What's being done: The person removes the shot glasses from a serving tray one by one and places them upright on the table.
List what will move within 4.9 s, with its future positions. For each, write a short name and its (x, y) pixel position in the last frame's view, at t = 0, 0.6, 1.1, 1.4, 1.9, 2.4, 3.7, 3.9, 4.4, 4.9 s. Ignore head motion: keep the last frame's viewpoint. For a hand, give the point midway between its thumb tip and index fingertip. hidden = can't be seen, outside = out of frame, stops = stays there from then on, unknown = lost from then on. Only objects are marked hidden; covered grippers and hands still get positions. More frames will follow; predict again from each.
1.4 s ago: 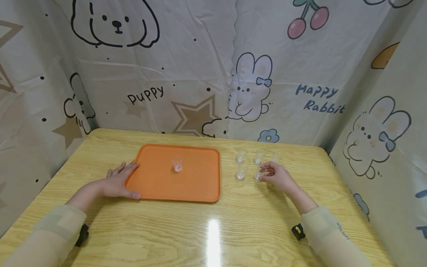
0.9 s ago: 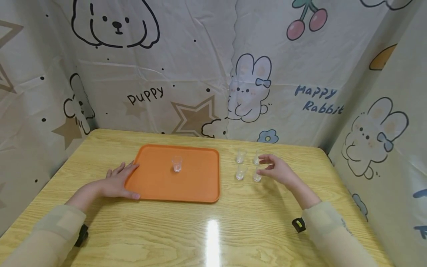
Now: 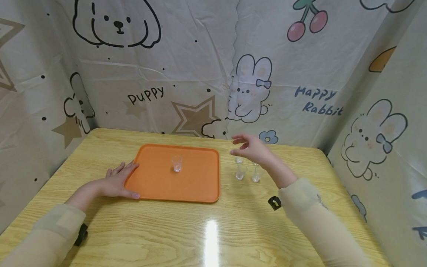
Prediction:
clear shot glass: (177, 165) (177, 165) (177, 165) (177, 165) (177, 164) (177, 165) (223, 151) (235, 153) (268, 159) (278, 172)
right hand: (230, 145) (205, 145) (187, 153) (181, 158) (175, 162) (176, 162) (220, 149) (232, 151) (264, 157) (275, 170)

